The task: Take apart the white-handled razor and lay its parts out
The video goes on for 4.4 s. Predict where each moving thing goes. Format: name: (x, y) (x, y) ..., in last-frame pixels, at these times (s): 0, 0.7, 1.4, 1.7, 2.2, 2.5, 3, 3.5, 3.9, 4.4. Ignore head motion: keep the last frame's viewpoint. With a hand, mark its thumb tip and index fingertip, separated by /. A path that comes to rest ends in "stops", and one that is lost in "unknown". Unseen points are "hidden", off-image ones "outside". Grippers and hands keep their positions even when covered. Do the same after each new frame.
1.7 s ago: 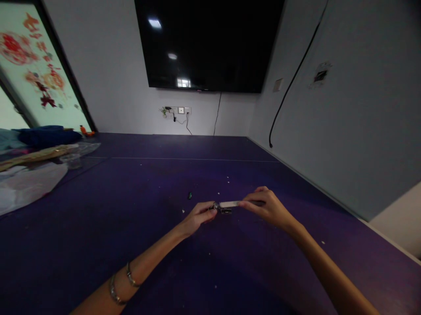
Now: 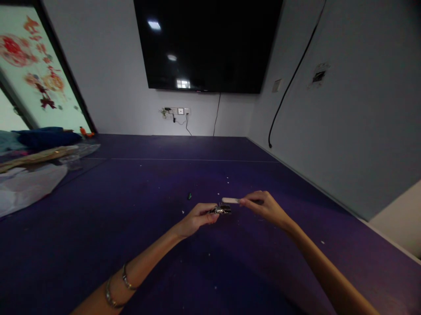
white toothbrush: (243, 201) (221, 223) (221, 222) (224, 220) (224, 224) (222, 223) (230, 188) (223, 199) stops
left hand: (221, 214)/(214, 222) (217, 203)/(213, 208) (217, 204)/(213, 209) (218, 204)/(213, 210) (218, 205)/(213, 212) (216, 202)/(212, 209) (207, 198)/(209, 203) (209, 205)/(211, 209) (210, 207)/(212, 211) (212, 208)/(214, 212)
right hand: (240, 199)/(241, 208) (222, 223)/(215, 236) (223, 225)/(216, 240) (226, 225)/(219, 240) (226, 226)/(218, 240) (223, 228)/(215, 242) (227, 188)/(225, 194) (222, 195)/(224, 205) stops

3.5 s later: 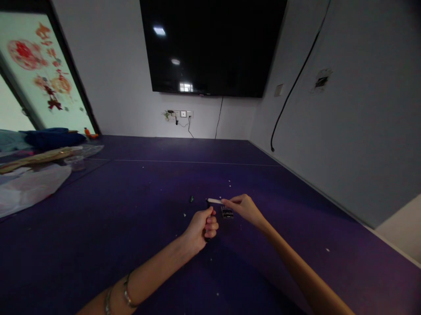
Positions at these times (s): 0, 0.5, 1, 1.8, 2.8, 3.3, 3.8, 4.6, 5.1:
black and white razor handle: (209, 220) (210, 222) (211, 223) (210, 221) (213, 217) (212, 215) (211, 212) (206, 198) (202, 196)
white toothbrush: (226, 203) (228, 201) (226, 201) (228, 202) (235, 195) (235, 204) (238, 201) (228, 194) (220, 222)
left hand: (211, 208)/(214, 212) (213, 210)/(215, 214) (215, 212)/(217, 216) (215, 208)/(216, 214) (220, 207)/(220, 215) (218, 215)/(221, 222) (217, 213)/(220, 220) (209, 197)/(213, 198) (208, 196)/(209, 197)
right hand: (224, 199)/(227, 208) (225, 199)/(227, 208) (224, 200)/(225, 208) (226, 199)/(228, 208) (232, 193)/(232, 202) (234, 203)/(235, 208) (235, 202)/(236, 208) (227, 197)/(223, 184) (217, 216)/(216, 200)

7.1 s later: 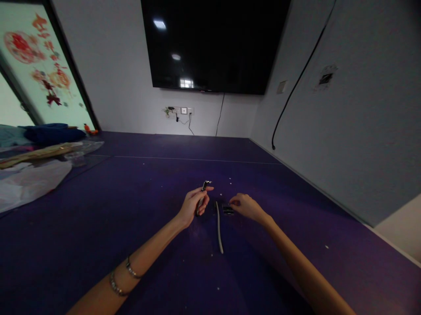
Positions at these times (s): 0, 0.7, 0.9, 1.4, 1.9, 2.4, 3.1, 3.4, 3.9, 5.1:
black and white razor handle: (201, 199) (205, 206) (204, 205) (203, 204) (206, 204) (217, 209) (216, 209) (216, 209) (216, 209) (212, 199)
black razor cartridge: hidden hidden hidden (227, 201) (222, 194) (216, 193) (216, 193) (217, 194) (217, 194) (212, 183)
left hand: (207, 192)/(213, 189) (209, 200)/(218, 198) (208, 199)/(217, 198) (207, 198)/(215, 196) (207, 200)/(212, 199) (221, 211)/(222, 207) (220, 210)/(221, 207) (221, 211)/(223, 209) (221, 210)/(223, 208) (213, 197)/(209, 197)
right hand: (232, 205)/(229, 205) (231, 209)/(227, 209) (230, 207)/(228, 207) (232, 199)/(226, 198) (228, 194)/(223, 191) (224, 194)/(220, 188) (224, 195)/(222, 189) (226, 195)/(226, 192) (227, 195)/(232, 197) (210, 209)/(213, 219)

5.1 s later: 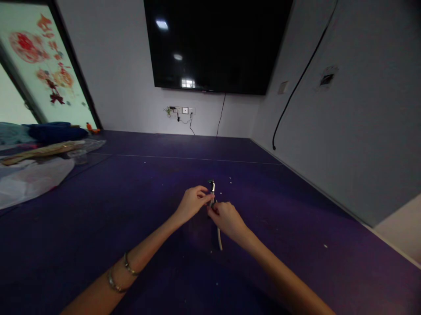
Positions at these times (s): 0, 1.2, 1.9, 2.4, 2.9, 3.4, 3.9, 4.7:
black and white razor handle: (212, 198) (211, 217) stops
black and green razor cartridge: (193, 194) (193, 194) (193, 193) (193, 193) (204, 187) (215, 199) (219, 199) (219, 198)
black razor cartridge: (212, 182) (209, 202) (209, 202) (209, 202) (209, 202) hidden hidden hidden
left hand: (213, 195)/(210, 196) (185, 196)/(189, 190) (192, 199)/(198, 191) (191, 198)/(196, 190) (202, 191)/(203, 181) (218, 206)/(218, 200) (215, 204)/(216, 199) (213, 200)/(216, 196)
right hand: (210, 208)/(213, 218) (220, 210)/(222, 211) (233, 215)/(226, 199) (233, 216)/(226, 199) (232, 198)/(226, 190) (218, 208)/(215, 207) (223, 200)/(222, 201) (225, 201)/(222, 200)

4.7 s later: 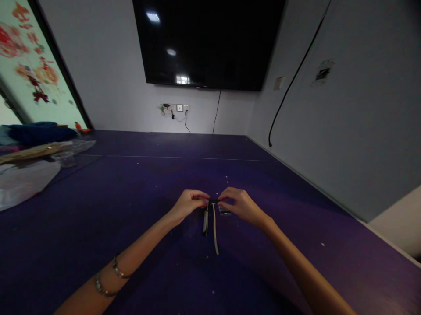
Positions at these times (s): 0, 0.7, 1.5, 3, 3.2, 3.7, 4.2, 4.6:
black and white razor handle: (205, 220) (205, 220) (205, 220) (210, 207) (219, 206) (275, 209) (276, 213) (282, 216)
white toothbrush: (214, 228) (214, 228) (214, 228) (214, 228) (215, 232) (215, 226) (214, 225) (230, 224)
black and green razor cartridge: (213, 201) (225, 206) (224, 208) hidden hidden hidden hidden hidden
black razor cartridge: hidden hidden hidden (210, 190) (218, 189) (264, 195) (267, 199) (267, 199)
left hand: (208, 202)/(211, 198) (221, 216)/(223, 198) (220, 214)/(225, 199) (212, 214)/(207, 218) (221, 215)/(215, 216) (219, 226)/(211, 230) (215, 224)/(211, 227) (228, 223)/(223, 226)
right hand: (220, 203)/(218, 202) (230, 206)/(229, 206) (229, 209)/(227, 208) (213, 206)/(214, 200) (215, 204)/(215, 200) (271, 205)/(268, 202) (275, 209)/(272, 211) (242, 207)/(241, 204)

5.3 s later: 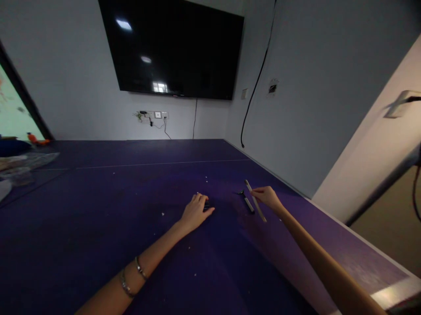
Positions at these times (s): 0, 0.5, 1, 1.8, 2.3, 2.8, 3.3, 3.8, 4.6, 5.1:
clear razor cartridge tray: (205, 206) (203, 205) (203, 205) (225, 212) (238, 204) (261, 197) stops
left hand: (213, 209)/(209, 202) (202, 211)/(202, 197) (202, 210)/(202, 197) (222, 220)/(224, 198) (226, 223)/(226, 200) (209, 216)/(209, 201) (206, 218)/(208, 204) (206, 218)/(208, 204) (170, 204)/(170, 194) (158, 205)/(158, 197)
right hand: (251, 193)/(249, 195) (254, 199)/(254, 201) (251, 198)/(252, 202) (230, 226)/(222, 205) (241, 211)/(236, 200) (266, 202)/(259, 193) (266, 203)/(256, 192) (266, 203)/(255, 191) (234, 187)/(229, 183) (218, 198)/(216, 192)

